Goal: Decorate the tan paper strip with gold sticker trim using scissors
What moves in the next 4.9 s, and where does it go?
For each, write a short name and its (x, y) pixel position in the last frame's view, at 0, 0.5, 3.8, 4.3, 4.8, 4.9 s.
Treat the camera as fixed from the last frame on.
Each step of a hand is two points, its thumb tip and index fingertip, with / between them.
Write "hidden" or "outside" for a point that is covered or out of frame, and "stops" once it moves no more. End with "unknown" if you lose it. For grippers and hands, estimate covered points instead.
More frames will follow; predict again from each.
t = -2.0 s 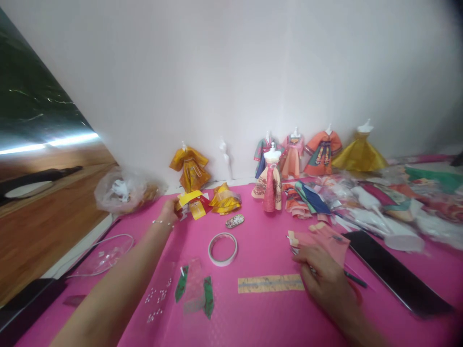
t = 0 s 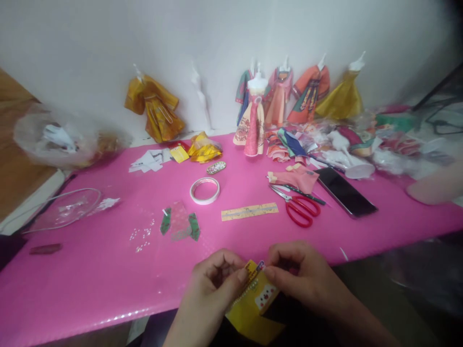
yellow sticker packet with gold trim: (255, 301) (257, 299) hidden (261, 269) (263, 289) (262, 289)
right hand: (262, 273)/(268, 284) (261, 268)/(262, 276) (322, 176)/(329, 167) (291, 211)/(287, 219) (265, 262)/(270, 271) (265, 261)/(271, 270)

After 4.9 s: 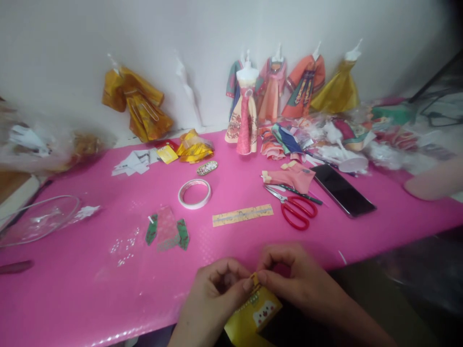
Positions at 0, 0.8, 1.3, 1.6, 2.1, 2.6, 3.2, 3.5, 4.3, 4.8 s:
yellow sticker packet with gold trim: (255, 308) (248, 304) (246, 307) (245, 308) (247, 303) (247, 302) (250, 312) (250, 309) (222, 273) (215, 278)
red-handled scissors: (293, 206) (293, 206) (293, 206) (293, 206) (293, 206) (293, 206) (293, 206) (293, 206) (295, 211) (279, 269)
left hand: (257, 281)/(249, 288) (251, 272)/(242, 285) (251, 275)/(244, 287) (250, 275)/(244, 287) (250, 286)/(243, 302) (251, 293)/(241, 310) (250, 291)/(244, 303) (257, 284)/(245, 293) (234, 247)/(225, 253) (232, 253)/(224, 260)
right hand: (258, 276)/(265, 285) (263, 269)/(258, 274) (260, 270)/(250, 280) (259, 272)/(250, 284) (260, 276)/(256, 293) (262, 281)/(259, 302) (263, 282)/(261, 298) (265, 281)/(260, 293) (298, 220)/(295, 207) (286, 282)/(269, 258)

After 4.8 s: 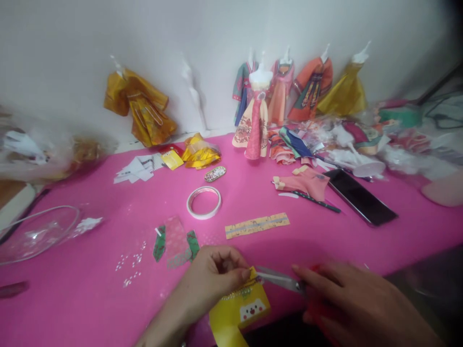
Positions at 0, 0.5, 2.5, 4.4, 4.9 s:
yellow sticker packet with gold trim: (240, 304) (241, 307) (242, 313) (243, 309) (242, 308)
red-handled scissors: (307, 288) (306, 292) (306, 300) hidden hidden
left hand: (257, 273)/(247, 280) (258, 275)/(249, 282) (259, 284)/(247, 290) (260, 280)/(250, 285) (259, 277)/(248, 283)
right hand: (314, 302)/(294, 275) (314, 302)/(291, 281) (319, 306)/(296, 289) unknown

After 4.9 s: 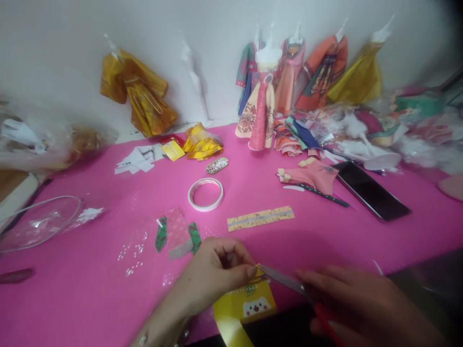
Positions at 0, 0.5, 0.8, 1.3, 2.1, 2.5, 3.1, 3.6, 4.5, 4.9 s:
yellow sticker packet with gold trim: (245, 302) (245, 301) (245, 301) (244, 301) (244, 299) (242, 296) (245, 272) (209, 261) hidden hidden
red-handled scissors: hidden (311, 291) (311, 293) (311, 293) (311, 291) (317, 282) (319, 251) (315, 237) (305, 233) (302, 232)
left hand: (263, 272)/(250, 277) (263, 272)/(252, 278) (263, 271)/(253, 276) (264, 273)/(252, 279) (263, 270)/(253, 276) (261, 268)/(250, 275) (244, 245)/(248, 253) (272, 266)/(274, 252) (271, 277)/(266, 245) (271, 275)/(265, 244)

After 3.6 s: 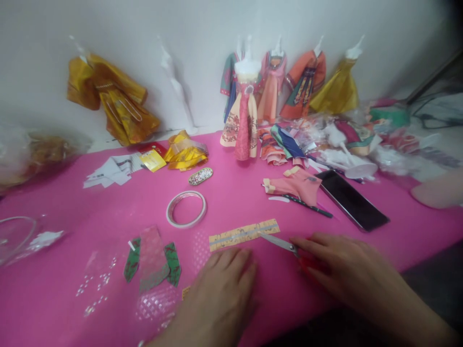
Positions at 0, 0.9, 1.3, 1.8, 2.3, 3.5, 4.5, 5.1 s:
red-handled scissors: (301, 253) (291, 249) (288, 248) (287, 247) (287, 248) hidden (288, 246) (292, 242)
left hand: (256, 292)/(259, 274) (256, 303)/(252, 263) (256, 301)/(251, 263) (256, 301)/(251, 262) (255, 303)/(251, 263) (250, 297)/(251, 263) (253, 293)/(250, 258) (252, 293)/(251, 259)
right hand: (309, 262)/(292, 245) (300, 253)/(282, 245) (294, 251)/(277, 242) stops

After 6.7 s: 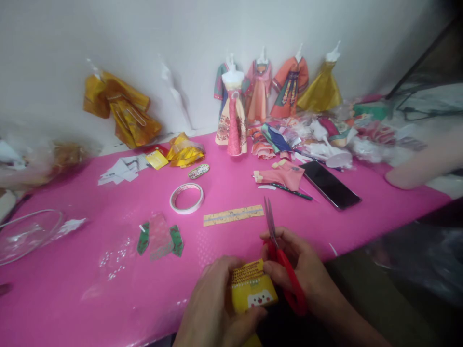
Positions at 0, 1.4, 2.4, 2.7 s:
yellow sticker packet with gold trim: (252, 288) (222, 319) (215, 321) (216, 318)
red-handled scissors: (281, 258) (282, 285) (277, 291) (278, 290)
left hand: (248, 307)/(241, 269) (229, 279)/(223, 296) stops
right hand: (257, 265)/(259, 244) (292, 291)/(264, 273) (291, 302)/(262, 279) (292, 297)/(263, 275)

